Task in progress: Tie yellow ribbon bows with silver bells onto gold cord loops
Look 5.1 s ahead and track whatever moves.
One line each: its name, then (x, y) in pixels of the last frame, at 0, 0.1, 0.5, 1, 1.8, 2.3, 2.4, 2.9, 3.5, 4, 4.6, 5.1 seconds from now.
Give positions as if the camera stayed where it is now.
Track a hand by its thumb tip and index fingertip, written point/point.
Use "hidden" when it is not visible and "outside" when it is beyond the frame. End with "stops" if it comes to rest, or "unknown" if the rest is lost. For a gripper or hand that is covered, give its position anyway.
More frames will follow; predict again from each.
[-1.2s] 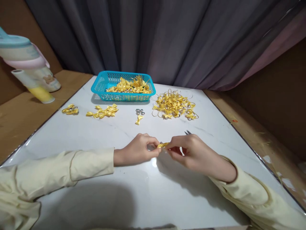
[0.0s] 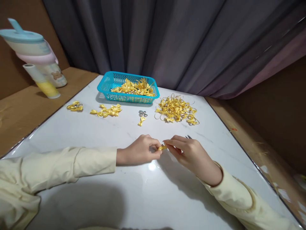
yellow ribbon bow with bell and gold cord: (162, 148) (162, 149) (163, 148) (162, 146) (162, 139) (164, 139) (165, 139) (161, 133) (162, 138) (164, 146) (166, 153) (167, 156)
left hand: (160, 151)/(161, 154) (160, 152)/(161, 155) (160, 151)/(160, 154) (160, 149)/(162, 152) (160, 144)/(161, 148) (165, 144)/(162, 147) (166, 142)/(161, 147) (163, 136)/(159, 140) (165, 140)/(160, 145) (165, 148)/(161, 152) (166, 155)/(167, 158) (166, 156)/(165, 158)
right hand: (170, 145)/(164, 148) (170, 145)/(164, 150) (171, 146)/(165, 145) (171, 151)/(168, 153) (159, 145)/(160, 148) (161, 145)/(160, 153) (161, 145)/(160, 153) (163, 145)/(163, 140) (160, 147)/(167, 148) (165, 148)/(170, 139) (165, 145)/(165, 134) (164, 147)/(161, 130)

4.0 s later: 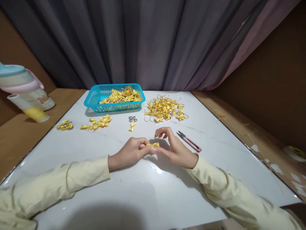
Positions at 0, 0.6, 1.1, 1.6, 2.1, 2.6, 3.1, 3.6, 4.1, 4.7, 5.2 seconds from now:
yellow ribbon bow with bell and gold cord: (153, 146) (156, 152) (157, 154) (157, 151) (156, 149) (156, 148) (156, 149) (156, 153) (156, 155) (157, 157) (157, 161)
left hand: (154, 147)/(152, 153) (156, 154)/(159, 157) (157, 155)/(157, 157) (157, 153)/(158, 157) (156, 150)/(156, 154) (156, 149)/(156, 153) (156, 150)/(156, 154) (158, 153)/(157, 157) (157, 156)/(156, 160) (159, 158)/(156, 163) (160, 162)/(156, 167)
right hand: (152, 148)/(157, 139) (153, 144)/(151, 134) (152, 147)/(147, 131) (154, 138)/(155, 131) (150, 141)/(158, 150) (151, 139)/(155, 148) (151, 140)/(158, 149) (156, 134)/(164, 145) (162, 125)/(170, 136) (157, 129)/(160, 139) (154, 136)/(161, 148)

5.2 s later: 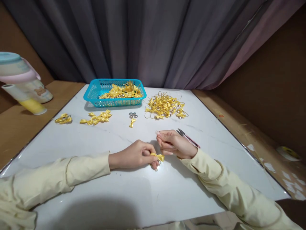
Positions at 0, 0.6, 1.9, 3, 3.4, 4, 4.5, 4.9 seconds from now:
yellow ribbon bow with bell and gold cord: (158, 157) (156, 145) (153, 144) (151, 140) (152, 141) (152, 142) (152, 140) (152, 140)
pink-handled thread snips: (189, 139) (189, 139) (189, 139) (164, 147) (157, 146) (157, 145) (168, 146) (182, 147)
left hand: (160, 158)/(156, 163) (158, 144)/(157, 140) (154, 138)/(156, 145) (153, 133)/(158, 133) (154, 134)/(159, 135) (155, 135)/(160, 138) (150, 130)/(154, 134) (136, 118)/(131, 128)
right hand: (156, 133)/(162, 144) (164, 122)/(162, 130) (189, 136)/(187, 139) (161, 149)/(161, 155) (156, 148)/(157, 156) (155, 147)/(154, 153) (165, 146)/(166, 152) (181, 148)/(182, 154)

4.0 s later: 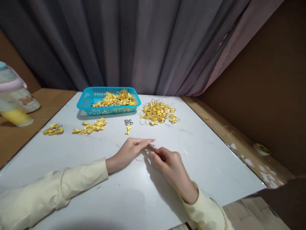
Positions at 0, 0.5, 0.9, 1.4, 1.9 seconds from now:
pink-handled thread snips: (154, 151) (164, 150) (177, 150) hidden hidden
left hand: (151, 141)/(156, 143) (147, 137)/(151, 140) (133, 125)/(128, 135) (115, 119)/(105, 128) (65, 123)/(57, 136)
right hand: (152, 152)/(152, 158) (161, 151)/(163, 157) (175, 152)/(177, 157) (113, 131)/(117, 129) (60, 146)/(56, 144)

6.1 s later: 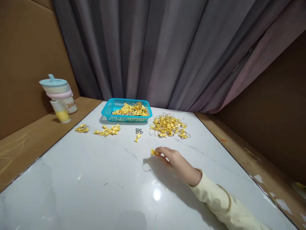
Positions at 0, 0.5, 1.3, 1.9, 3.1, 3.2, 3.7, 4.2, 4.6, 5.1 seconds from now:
yellow ribbon bow with bell and gold cord: (154, 153) (146, 164) (139, 175) (134, 176) (135, 171) (135, 170) (138, 179) (139, 178) (138, 171) (135, 168)
right hand: (158, 156)/(155, 157) (155, 164)/(147, 163) (142, 172)/(137, 163) (142, 167)/(139, 159) (146, 171)/(142, 158) (147, 170)/(143, 156) (147, 169)/(141, 157) (144, 176)/(135, 162) (144, 170)/(140, 161) (143, 165)/(144, 169)

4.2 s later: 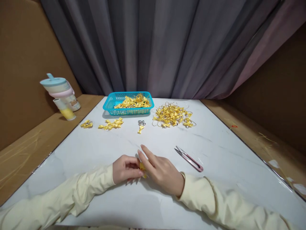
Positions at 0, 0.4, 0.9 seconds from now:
yellow ribbon bow with bell and gold cord: (142, 167) (141, 161) (138, 158)
left hand: (146, 171)/(141, 174) (143, 163)/(143, 164) (141, 161)/(137, 160)
right hand: (147, 165)/(138, 152) (147, 159)/(143, 152) (146, 155)/(147, 158)

